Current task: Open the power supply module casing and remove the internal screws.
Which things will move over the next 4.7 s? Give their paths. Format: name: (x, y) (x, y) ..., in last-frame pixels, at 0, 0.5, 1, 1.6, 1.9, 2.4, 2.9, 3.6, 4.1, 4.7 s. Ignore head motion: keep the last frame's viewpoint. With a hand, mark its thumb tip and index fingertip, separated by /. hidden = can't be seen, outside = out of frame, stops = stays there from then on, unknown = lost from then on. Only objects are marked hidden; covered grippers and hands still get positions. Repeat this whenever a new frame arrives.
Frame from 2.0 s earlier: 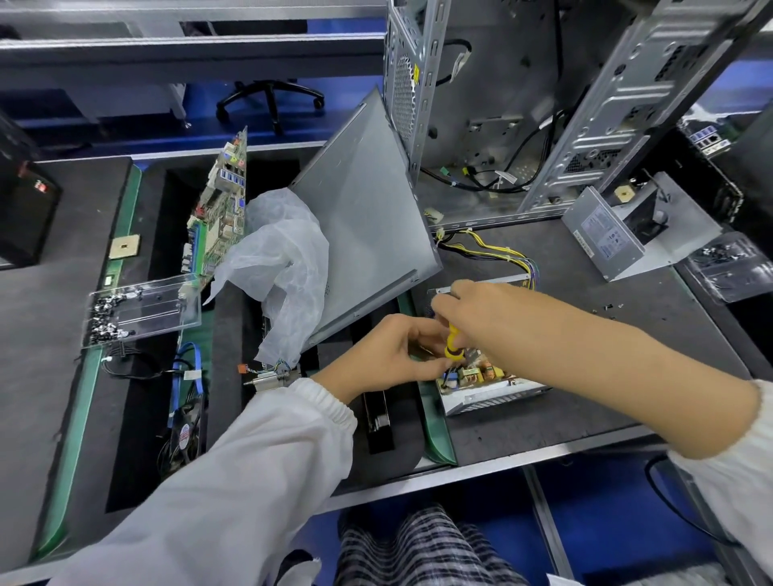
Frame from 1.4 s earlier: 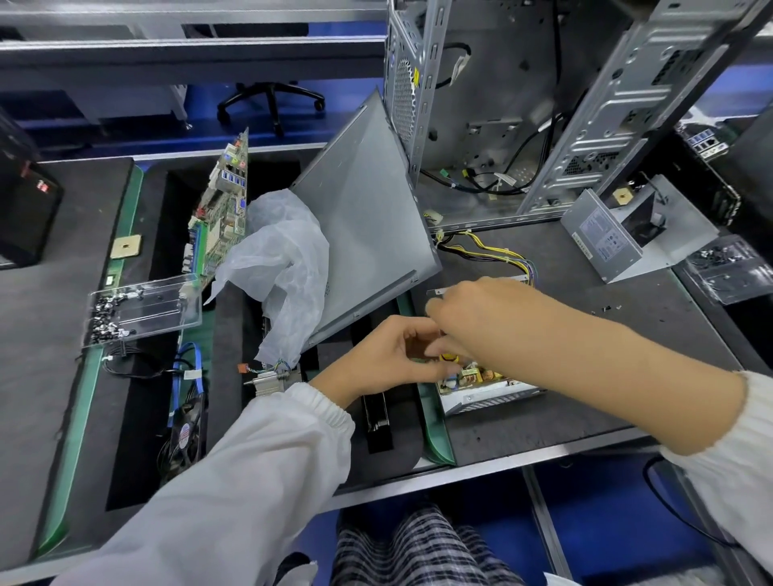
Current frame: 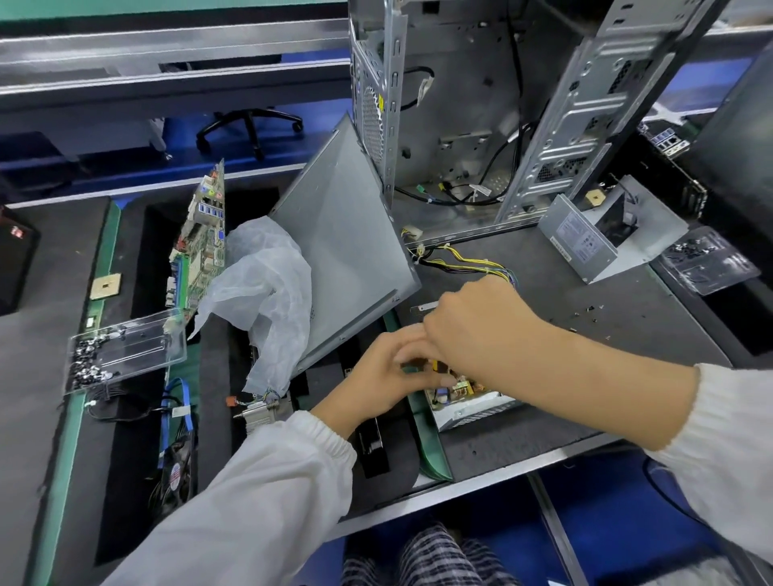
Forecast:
left hand: (453, 378)/(459, 359) (448, 380)/(458, 362) (441, 372)/(451, 355) (451, 384)/(449, 364) (456, 377)/(463, 358) (446, 378)/(445, 348) (453, 383)/(453, 369) (452, 386)/(446, 379) (444, 386)/(449, 363) (448, 390)/(443, 371)
right hand: (429, 328)/(436, 325) (430, 333)/(431, 330) (432, 337)/(415, 324) (426, 335)/(426, 325) (465, 340)/(439, 337) (434, 339)/(412, 328) (423, 343)/(428, 346) (415, 354)/(420, 348) (411, 351)/(420, 328) (424, 346)/(427, 353)

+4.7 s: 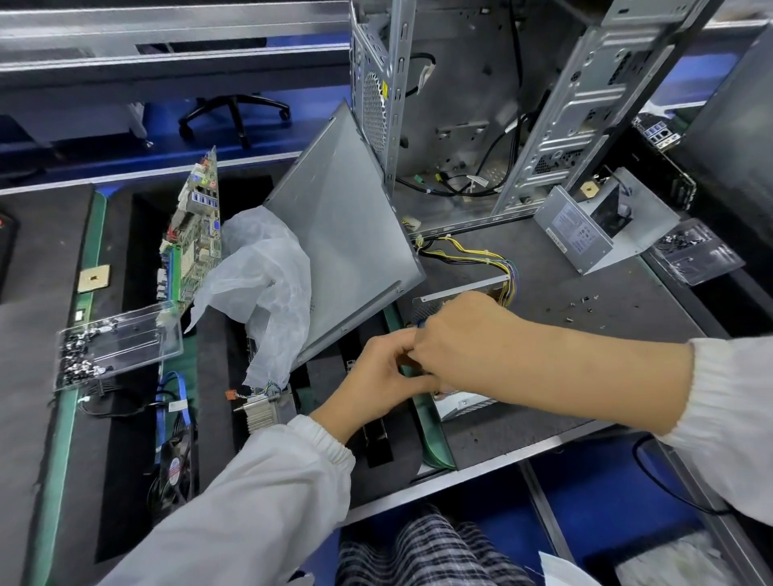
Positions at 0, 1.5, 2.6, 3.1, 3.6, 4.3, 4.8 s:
yellow and black screwdriver: hidden (672, 295) (675, 294) (667, 277) (674, 271) (673, 243) (677, 250)
small metal screw: hidden hidden (589, 265) (589, 243) (591, 233) (568, 222) (600, 243)
left hand: (452, 380)/(448, 362) (591, 335)/(590, 326) (587, 262)/(592, 259) (592, 244)/(599, 238) (590, 237)/(598, 226) (570, 224)/(572, 215) (551, 268)/(543, 253)
right hand: (429, 337)/(431, 344) (674, 295)/(690, 320) (684, 295)/(688, 316) (686, 283)/(675, 303) (701, 275)/(678, 299) (682, 258)/(684, 247) (689, 261)/(685, 252)

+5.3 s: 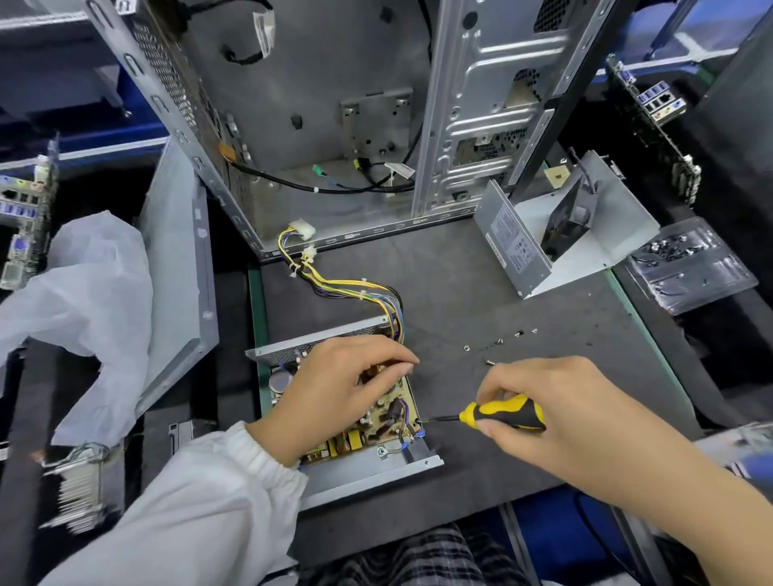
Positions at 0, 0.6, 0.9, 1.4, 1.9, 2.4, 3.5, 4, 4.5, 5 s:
yellow and black screwdriver: (478, 416) (474, 418) (467, 415) (438, 388) (443, 373) (444, 363) (430, 371) (459, 389) (640, 348) (629, 339)
left hand: (409, 363)/(416, 359) (411, 365)/(418, 364) (440, 423)/(453, 393) (439, 422)/(457, 399) (448, 413)/(457, 394) (447, 392)/(460, 369) (456, 399)/(461, 364) (441, 415)/(446, 400) (528, 322)/(519, 318) (521, 316)/(524, 320)
right hand: (474, 420)/(475, 407) (463, 420)/(468, 408) (446, 410)/(449, 396) (418, 378)/(426, 357) (411, 399)/(475, 368) (417, 373)/(437, 345) (432, 373)/(426, 339) (404, 403)/(508, 394) (665, 320)/(681, 352) (661, 309)/(680, 346)

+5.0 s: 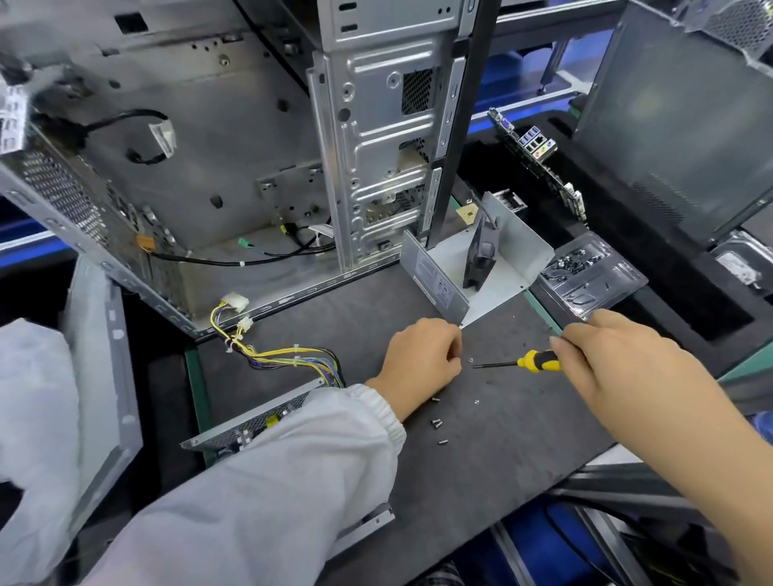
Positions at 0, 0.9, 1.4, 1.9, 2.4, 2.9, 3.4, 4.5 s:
yellow and black screwdriver: (531, 361) (462, 338) (463, 334) (462, 343) (459, 348) (453, 345) (456, 381) (422, 385)
open power supply unit with circuit board and wires: (290, 465) (290, 465) (290, 465) (290, 465) (290, 465) (290, 465) (297, 480) (303, 491)
small metal screw: hidden (375, 350) (372, 345) (374, 351) (380, 362) (357, 357) (374, 401) (356, 410)
left hand: (453, 350)/(457, 352) (377, 352)/(383, 338) (369, 349)/(372, 337) (368, 353)/(374, 345) (362, 363)/(375, 356) (378, 393)/(371, 325) (355, 375)/(352, 356) (346, 425)/(314, 432)
right hand: (549, 332)/(573, 360) (480, 345)/(480, 343) (479, 342)/(479, 340) (480, 333)/(487, 360) (471, 316)/(486, 361) (464, 324)/(480, 361) (466, 364)/(489, 388) (415, 370)/(448, 381)

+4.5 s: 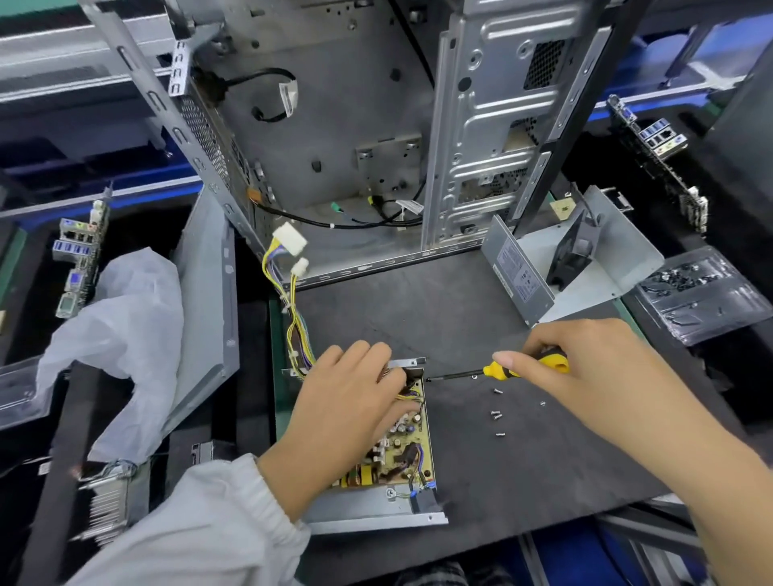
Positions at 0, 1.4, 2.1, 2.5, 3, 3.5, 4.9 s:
yellow and black screwdriver: (499, 370) (460, 373) (440, 353) (432, 346) (420, 334) (434, 352) (425, 342)
left hand: (411, 394)/(381, 393) (399, 380)/(402, 360) (399, 383)/(399, 365) (427, 366)/(434, 344) (446, 363)/(452, 347) (446, 377)/(456, 367) (438, 356)/(448, 343)
right hand: (496, 352)/(525, 372) (441, 354)/(485, 360) (438, 345)/(442, 328) (393, 342)/(426, 307) (403, 341)/(447, 321) (409, 348)/(444, 333) (408, 336)/(428, 312)

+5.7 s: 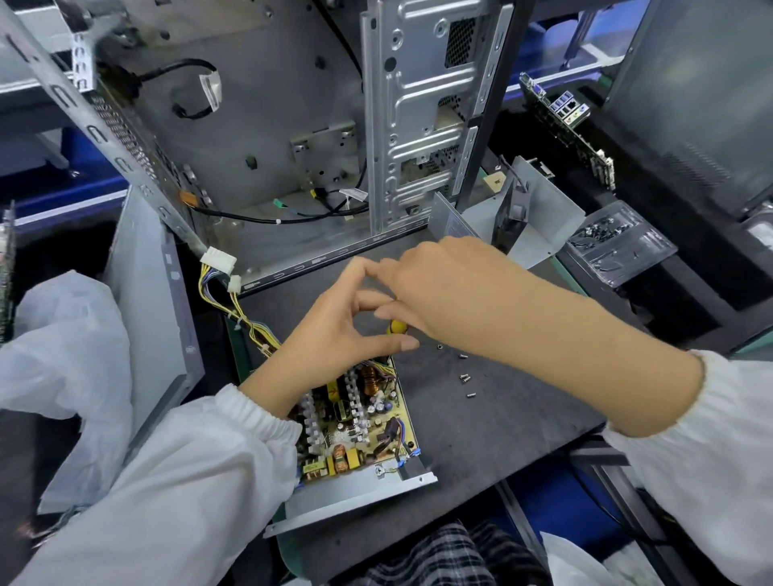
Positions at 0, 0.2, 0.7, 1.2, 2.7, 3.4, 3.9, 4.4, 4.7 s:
yellow and black screwdriver: (397, 326) (409, 326) (404, 312) (398, 298) (414, 325) (410, 334) (406, 341) (404, 328) hidden
left hand: (414, 339)/(397, 293) (403, 333)/(408, 317) (411, 332)/(417, 313) (412, 329)/(403, 321) (430, 346)/(419, 325) (418, 355)/(420, 348) (423, 366)/(425, 355) (411, 342)/(417, 324) (413, 345)/(409, 331)
right hand: (368, 300)/(397, 282) (376, 302)/(426, 291) (374, 320)/(394, 289) (368, 303)/(422, 285) (405, 286)/(440, 291) (416, 327)/(426, 319) (403, 322)/(431, 351) (414, 315)/(386, 298) (389, 301)/(405, 308)

